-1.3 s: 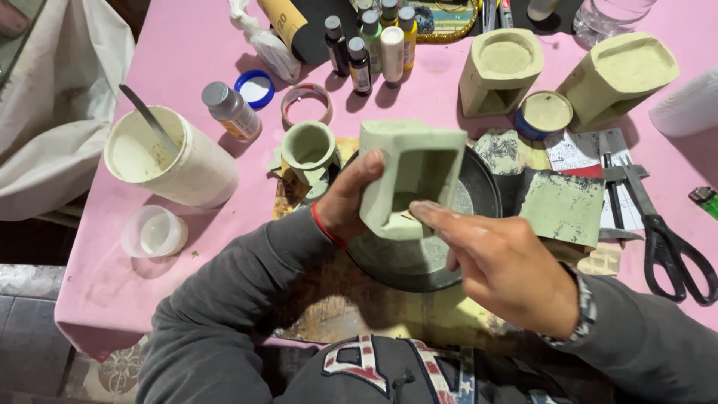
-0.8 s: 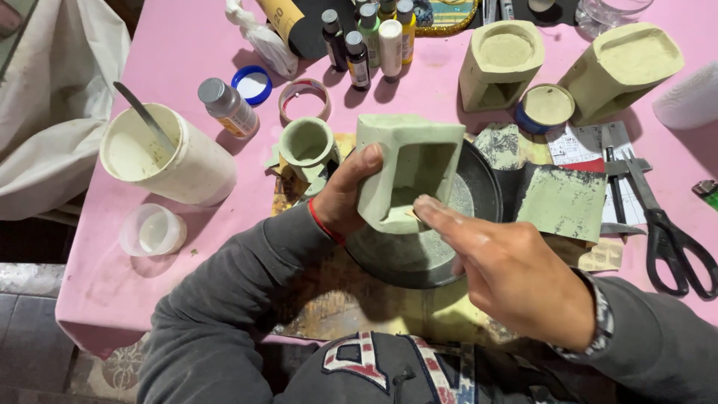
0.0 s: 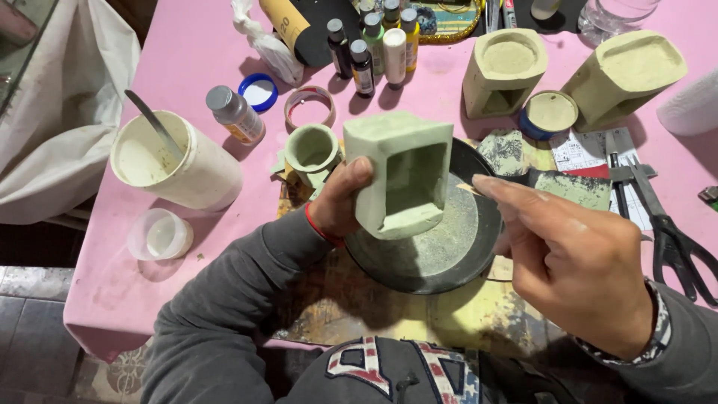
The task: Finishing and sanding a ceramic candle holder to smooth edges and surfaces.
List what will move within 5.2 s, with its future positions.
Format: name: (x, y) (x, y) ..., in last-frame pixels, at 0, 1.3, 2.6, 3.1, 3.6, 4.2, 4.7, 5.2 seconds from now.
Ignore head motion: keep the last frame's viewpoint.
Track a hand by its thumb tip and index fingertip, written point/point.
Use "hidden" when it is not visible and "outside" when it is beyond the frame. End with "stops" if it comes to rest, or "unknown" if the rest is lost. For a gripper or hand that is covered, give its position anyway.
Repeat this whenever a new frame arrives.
pale green square ceramic candle holder: (399, 175) (385, 177) (383, 186) (382, 185) (382, 177) stops
small wooden sanding stick: (468, 189) (435, 202) (450, 196) (437, 211) (446, 195) (439, 209) (450, 204) (433, 200)
left hand: (360, 160)/(408, 139) (383, 217)/(375, 147) (394, 251)/(366, 134) (390, 242)/(359, 132) (384, 228)/(362, 130) (382, 229)/(357, 128) (375, 209)/(378, 162) (390, 213)/(372, 135)
right hand: (513, 222)/(486, 178) (470, 220)/(443, 200) (482, 225)/(451, 189) (473, 240)/(441, 212) (469, 213)/(446, 187) (471, 234)/(442, 207) (482, 219)/(454, 194) (469, 219)/(439, 196)

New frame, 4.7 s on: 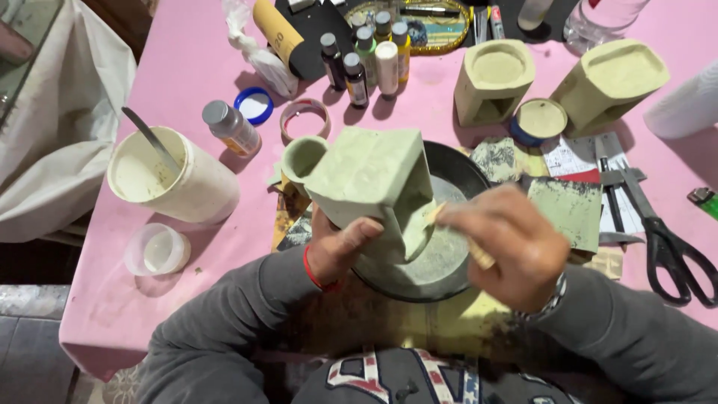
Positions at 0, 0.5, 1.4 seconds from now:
small wooden sanding stick: (444, 220) (428, 216) (449, 202)
left hand: (372, 225)/(373, 178) (386, 230)/(368, 153) (400, 244)/(372, 144)
right hand: (477, 234)/(448, 210) (464, 233)/(433, 212) (468, 218)/(448, 196)

